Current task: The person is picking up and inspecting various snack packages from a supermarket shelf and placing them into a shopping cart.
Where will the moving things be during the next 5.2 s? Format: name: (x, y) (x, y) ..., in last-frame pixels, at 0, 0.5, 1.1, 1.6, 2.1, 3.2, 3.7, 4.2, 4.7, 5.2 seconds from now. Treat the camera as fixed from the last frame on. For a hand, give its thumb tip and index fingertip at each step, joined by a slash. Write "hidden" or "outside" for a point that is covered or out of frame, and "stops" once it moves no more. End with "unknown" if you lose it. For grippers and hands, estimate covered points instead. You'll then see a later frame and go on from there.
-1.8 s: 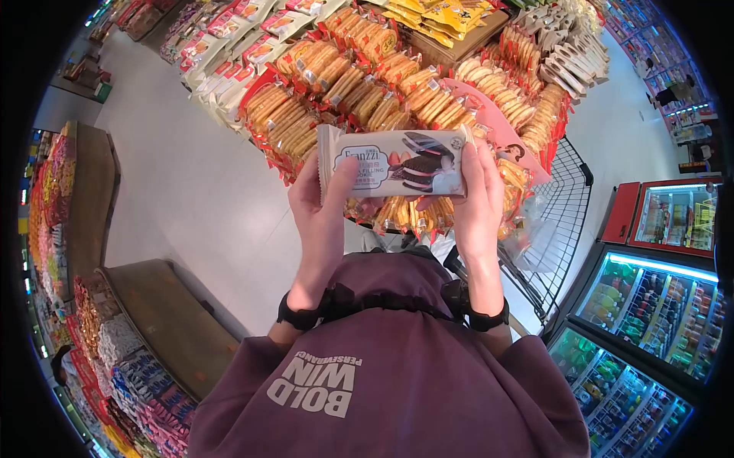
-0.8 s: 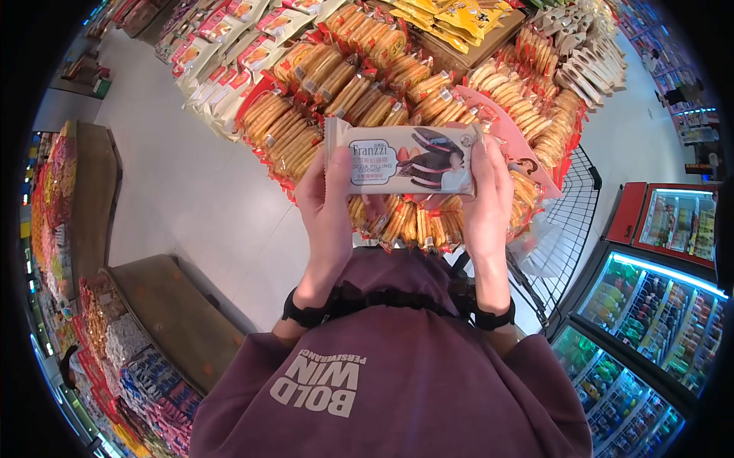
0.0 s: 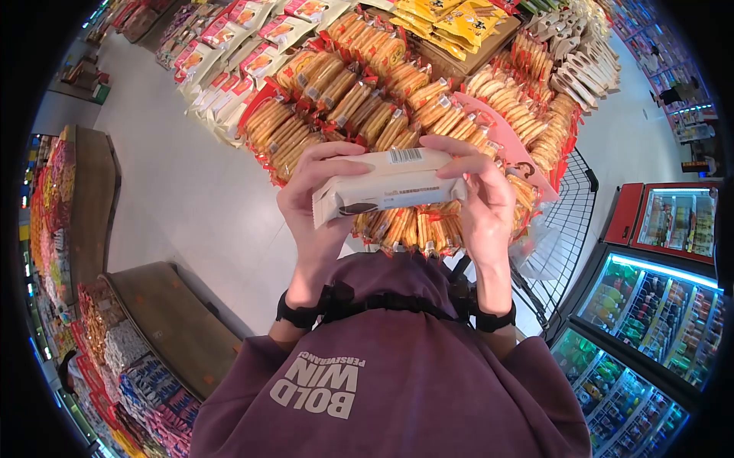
white Franzzi cookie package: (390, 185) (386, 205) (383, 222) (399, 224) (389, 234) (551, 261) hidden hidden hidden hidden
left hand: (360, 192)/(362, 172) (366, 210)/(359, 181) (345, 214)/(342, 183) (343, 236)/(347, 198) (369, 261)/(349, 216) (444, 243)/(455, 227) (448, 236)/(457, 227) (413, 234)/(420, 227) (375, 241)/(384, 232) (374, 242)/(383, 234)
right hand: (452, 188)/(438, 174) (451, 207)/(438, 183) (416, 248)/(454, 186) (420, 254)/(435, 225) (417, 255)/(426, 225) (556, 265)/(561, 261) (529, 256)/(534, 249) (559, 202)/(559, 197) (451, 149)/(454, 134) (434, 119)/(433, 102)

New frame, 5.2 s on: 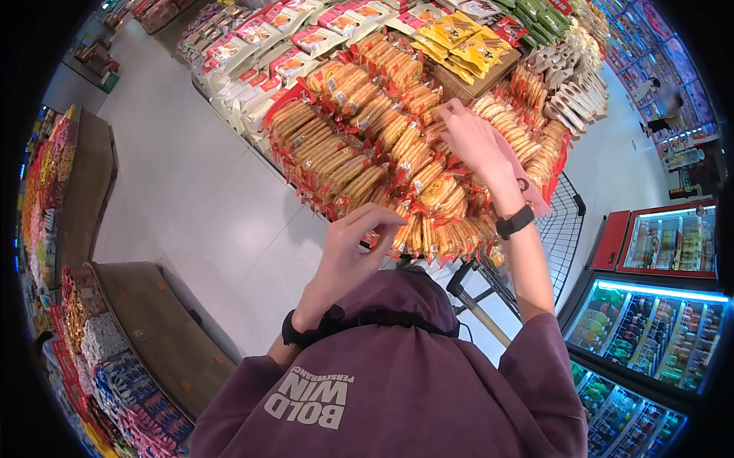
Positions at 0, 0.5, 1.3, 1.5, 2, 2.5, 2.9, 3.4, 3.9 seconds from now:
oblong rice cracker packet with yellow label: hidden hidden (389, 195) (372, 211) (350, 222) (349, 237) (347, 248) (345, 249) (338, 193)
left hand: (392, 230)/(402, 222) (386, 235)/(396, 229) (377, 207)/(365, 177) (361, 210)/(360, 179) (305, 199)/(366, 202) (306, 219)/(374, 235) (316, 250)/(366, 249) (312, 249)/(366, 251) (357, 212)/(345, 191)
right hand: (443, 134)/(444, 118) (445, 134)/(448, 112) (407, 173)/(399, 198) (395, 191)/(373, 224) (350, 248)/(339, 253) (354, 260)/(352, 235) (353, 270)/(346, 252) (350, 269)/(342, 270) (359, 235)/(363, 199)

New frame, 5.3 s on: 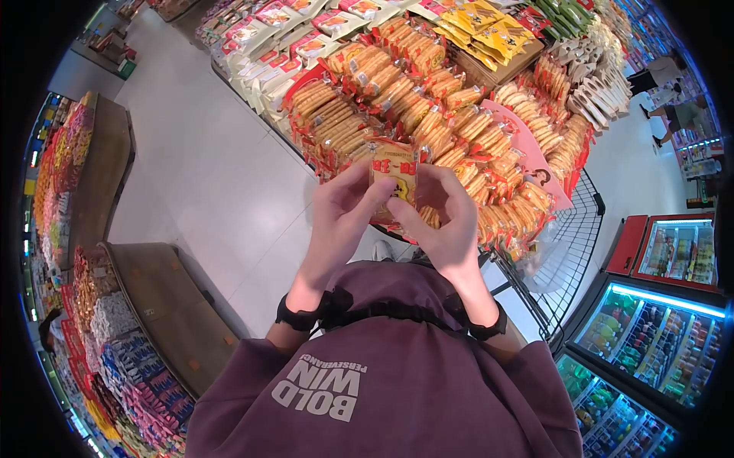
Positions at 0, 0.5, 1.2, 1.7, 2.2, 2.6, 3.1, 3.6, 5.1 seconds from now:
oblong rice cracker packet with yellow label: (393, 177) (404, 202) (399, 186) (410, 204) (417, 181) (428, 189) (413, 204) (404, 214) (547, 259)
left hand: (391, 182)/(393, 161) (392, 211)/(408, 186) (400, 205)/(396, 165) (403, 195)/(389, 143) (401, 205)/(396, 181) (401, 219)/(394, 181) (391, 223)/(388, 192) (384, 219)/(386, 203) (502, 259)/(512, 261)
right hand: (390, 205)/(408, 171) (410, 213)/(417, 178) (404, 211)/(421, 174) (432, 222)/(417, 188) (401, 214)/(423, 175) (415, 208)/(439, 173) (401, 224)/(424, 189) (426, 219)/(411, 206) (542, 264)/(546, 261)

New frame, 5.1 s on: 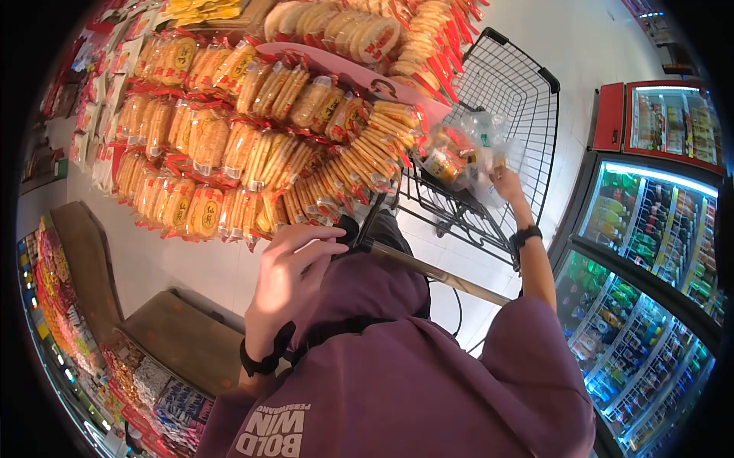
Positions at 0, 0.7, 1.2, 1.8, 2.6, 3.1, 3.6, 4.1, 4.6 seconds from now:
round rice cracker packet with red print: hidden hidden hidden hidden hidden hidden hidden (298, 68) (254, 143)
black wire shopping cart: (491, 156) (467, 168) (477, 151) (522, 115) (527, 86) (536, 75) (497, 79) stops
left hand: (326, 248)/(339, 247) (285, 258)/(293, 263) (317, 272)/(328, 270) (445, 218)/(461, 197) (473, 190)/(475, 169) (468, 170)/(468, 147) (388, 176)/(393, 156) (295, 121)/(290, 99) (251, 164)/(226, 148)
right hand: (488, 176)/(494, 170) (402, 270)/(410, 254) (422, 252)/(427, 248) (453, 217)/(460, 206) (487, 164)/(485, 161) (392, 28)/(361, 0) (381, 46)/(362, 25) (305, 65)/(302, 29) (269, 149)/(241, 121)

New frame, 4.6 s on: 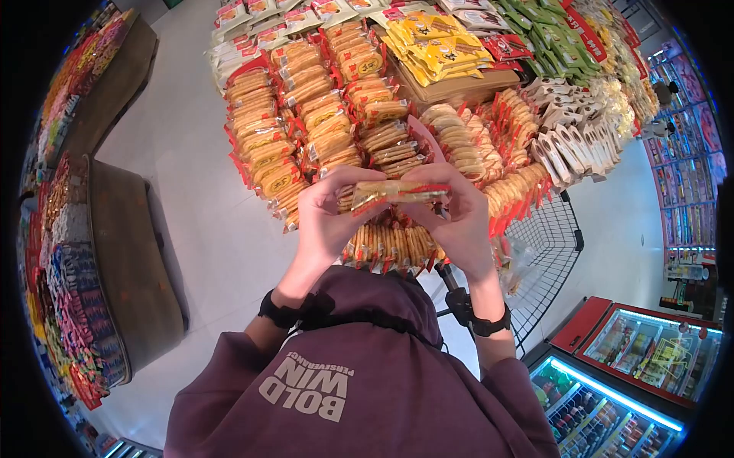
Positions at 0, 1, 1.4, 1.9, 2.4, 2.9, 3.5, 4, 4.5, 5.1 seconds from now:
round rice cracker packet with red print: (398, 194) (401, 197) (404, 202) (396, 189) (373, 176) (406, 165) (411, 186) (409, 201) (400, 185) (390, 183)
left hand: (378, 199)/(379, 178) (395, 218)/(393, 188) (398, 222)/(392, 196) (385, 201)/(382, 179) (370, 196)/(359, 173) (380, 207)/(385, 189) (397, 211)/(391, 182) (405, 217)/(395, 190) (391, 210)/(384, 173) (387, 209)/(385, 167)
right hand: (404, 206)/(408, 179) (394, 230)/(415, 160) (402, 229)/(422, 165) (415, 200)/(423, 174) (404, 191)/(423, 162) (426, 191)/(427, 171) (421, 199)/(418, 169) (419, 208)/(414, 176) (428, 204)/(436, 177) (422, 193)/(437, 158)

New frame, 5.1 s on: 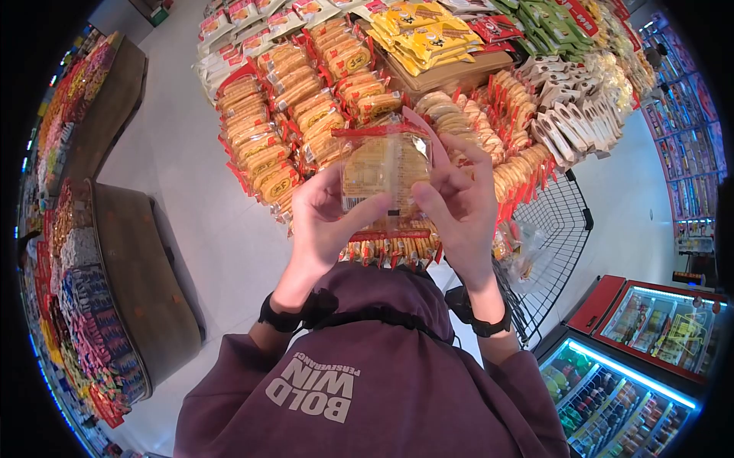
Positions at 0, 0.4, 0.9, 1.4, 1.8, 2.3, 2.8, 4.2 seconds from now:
round rice cracker packet with red print: (385, 177) (393, 177) (398, 166) (394, 179) (397, 190) (417, 210) (543, 239) hidden
left hand: (385, 204)/(379, 162) (385, 197)/(385, 158) (368, 183)/(382, 158) (389, 204)/(385, 168) (395, 204)/(393, 166) (409, 225)/(415, 197) (500, 254)/(505, 240) (505, 253)/(518, 245)
right hand: (418, 185)/(431, 147) (424, 192)/(423, 149) (406, 197)/(405, 187) (418, 203)/(429, 176) (421, 203)/(433, 174) (421, 222)/(434, 192) (546, 245)/(555, 229) (573, 229)/(574, 225)

